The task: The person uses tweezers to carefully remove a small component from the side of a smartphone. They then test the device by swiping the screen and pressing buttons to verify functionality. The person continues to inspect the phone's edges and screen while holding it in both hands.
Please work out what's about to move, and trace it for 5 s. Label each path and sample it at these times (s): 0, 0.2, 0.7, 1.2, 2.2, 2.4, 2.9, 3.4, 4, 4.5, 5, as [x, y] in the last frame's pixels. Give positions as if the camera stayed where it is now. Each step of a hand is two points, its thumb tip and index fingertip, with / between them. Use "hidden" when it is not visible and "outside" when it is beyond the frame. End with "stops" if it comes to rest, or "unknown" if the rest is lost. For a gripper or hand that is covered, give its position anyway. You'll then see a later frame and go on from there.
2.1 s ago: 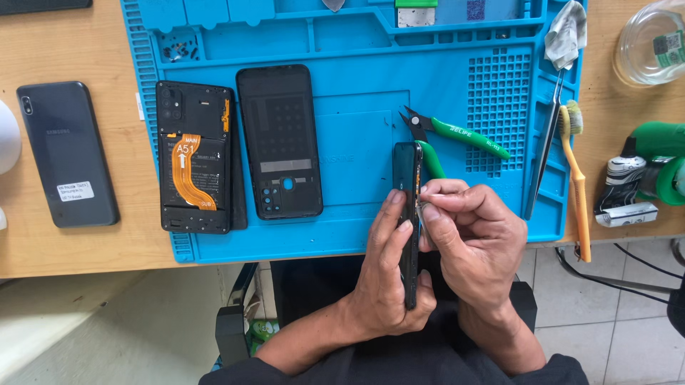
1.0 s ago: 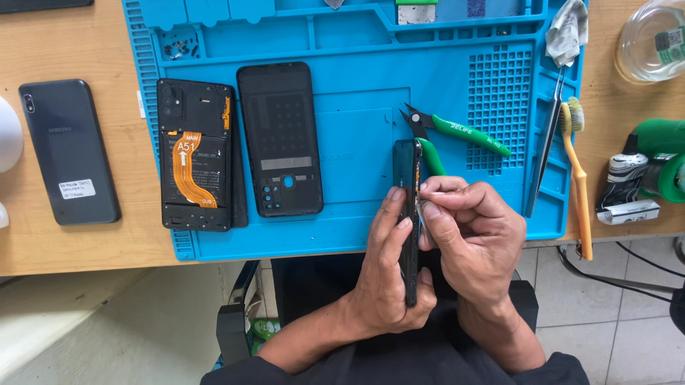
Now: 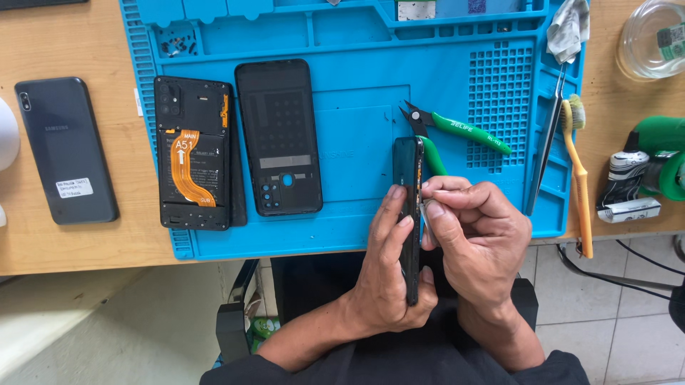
double-edged razor blade: [423, 215] [423, 215] [423, 215] [421, 215] [422, 215] [421, 215] [421, 215] [450, 192] [456, 172] stops
left hand: [428, 268]/[410, 222] [428, 268]/[410, 221] [427, 268]/[410, 222] [426, 268]/[409, 221] [426, 268]/[407, 221] [426, 268]/[408, 220] [427, 268]/[408, 220] [432, 268]/[398, 222] stops
right hand: [431, 206]/[440, 205] [433, 205]/[439, 205] [430, 205]/[437, 203] [428, 203]/[436, 203] [431, 206]/[439, 205] [428, 206]/[437, 209] [426, 205]/[433, 205] [466, 210]/[450, 201] [428, 200]/[444, 164] stops

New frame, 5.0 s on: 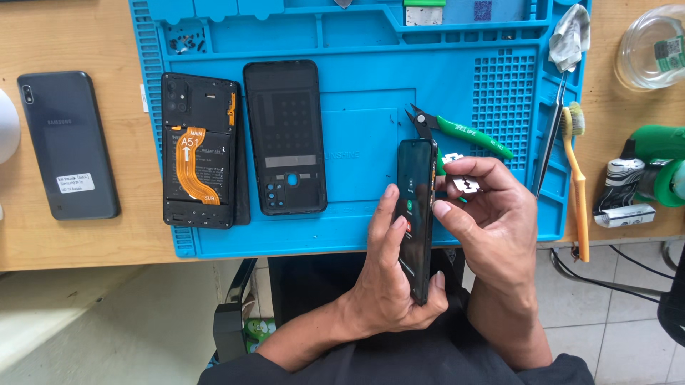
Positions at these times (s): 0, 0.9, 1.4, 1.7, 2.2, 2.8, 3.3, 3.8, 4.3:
left hand: [439, 275]/[403, 223] [420, 298]/[403, 267] [417, 295]/[400, 299] [419, 293]/[395, 297] [422, 291]/[422, 307] [424, 289]/[425, 304] [421, 289]/[426, 305] stops

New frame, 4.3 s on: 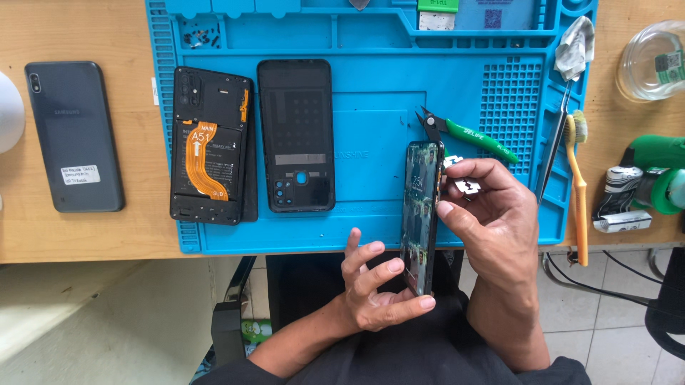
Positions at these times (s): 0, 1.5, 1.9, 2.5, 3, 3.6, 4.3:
metal tweezers: [554, 152] [554, 152] [558, 159] [575, 260] [511, 281] [505, 283] [504, 284]
double-edged razor blade: [461, 176] [500, 175] stops
right hand: [441, 202]/[449, 173] [553, 155]/[568, 141] [556, 157]/[581, 151] [644, 278]/[562, 276] [457, 236]/[465, 239] [447, 232]/[461, 239] [448, 232]/[460, 240]

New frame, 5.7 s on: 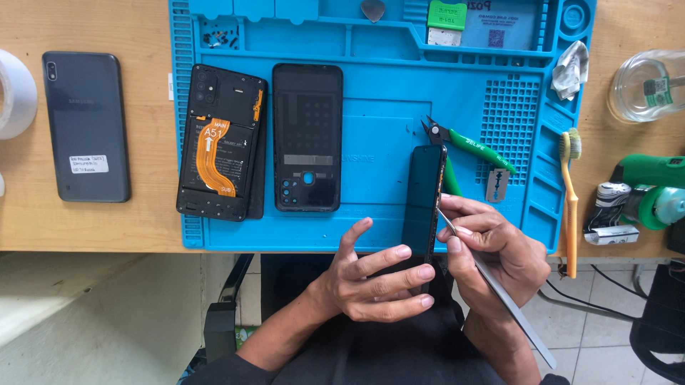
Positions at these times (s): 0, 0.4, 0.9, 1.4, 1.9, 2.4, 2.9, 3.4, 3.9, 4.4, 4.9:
metal tweezers: [497, 288] [497, 288] [499, 285] [499, 285] [499, 286] [506, 281] stops
left hand: [417, 293]/[430, 298] [419, 292]/[429, 298] [424, 295]/[433, 298] [422, 293]/[431, 298] [421, 295]/[432, 299] [432, 302]/[439, 298] [429, 296]/[441, 300] [430, 296]/[442, 299] [433, 299]/[441, 300] [428, 288]/[434, 295] [425, 298]/[437, 296]
right hand: [448, 236]/[459, 242] [447, 236]/[459, 243] [453, 236]/[462, 243] [453, 237]/[464, 243] [451, 236]/[461, 241] [466, 236]/[474, 243] [464, 237]/[473, 245] [464, 238]/[476, 247] [465, 238]/[474, 246] [472, 237]/[480, 245] [465, 238]/[475, 244]

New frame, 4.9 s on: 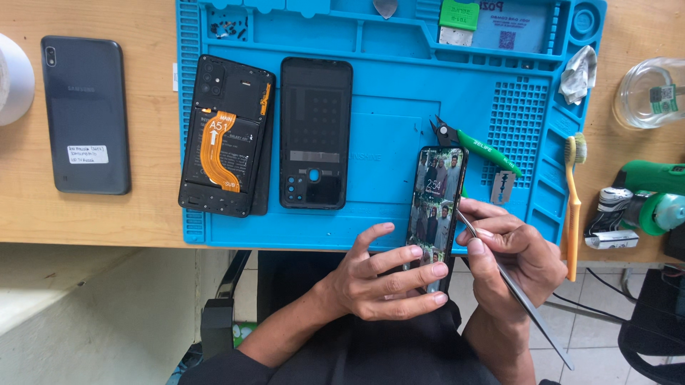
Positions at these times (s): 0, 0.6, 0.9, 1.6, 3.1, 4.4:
black smartphone with working screen: [435, 220] [434, 221] [434, 221] [434, 220] [432, 219] [411, 208]
metal tweezers: [514, 288] [514, 289] [516, 291] [516, 290] [530, 283] [484, 282]
left hand: [431, 299]/[443, 296] [430, 296]/[442, 295] [433, 297]/[442, 296] [431, 295]/[442, 296] [425, 294]/[432, 295] [359, 267]/[359, 255]
right hand: [474, 239]/[483, 245] [472, 236]/[483, 247] [474, 236]/[484, 247] [471, 237]/[481, 248] [498, 232]/[513, 234] [436, 243]/[449, 234]

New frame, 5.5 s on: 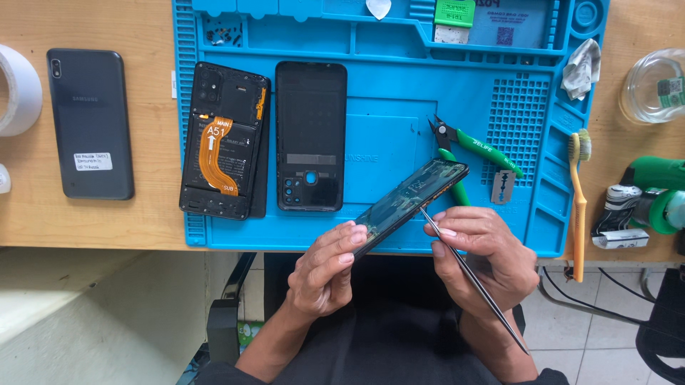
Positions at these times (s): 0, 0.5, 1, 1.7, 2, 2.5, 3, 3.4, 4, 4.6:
metal tweezers: [474, 280] [480, 279] [471, 279] [465, 281] [465, 282] [466, 283] [464, 283] [462, 283] [453, 288] [464, 280]

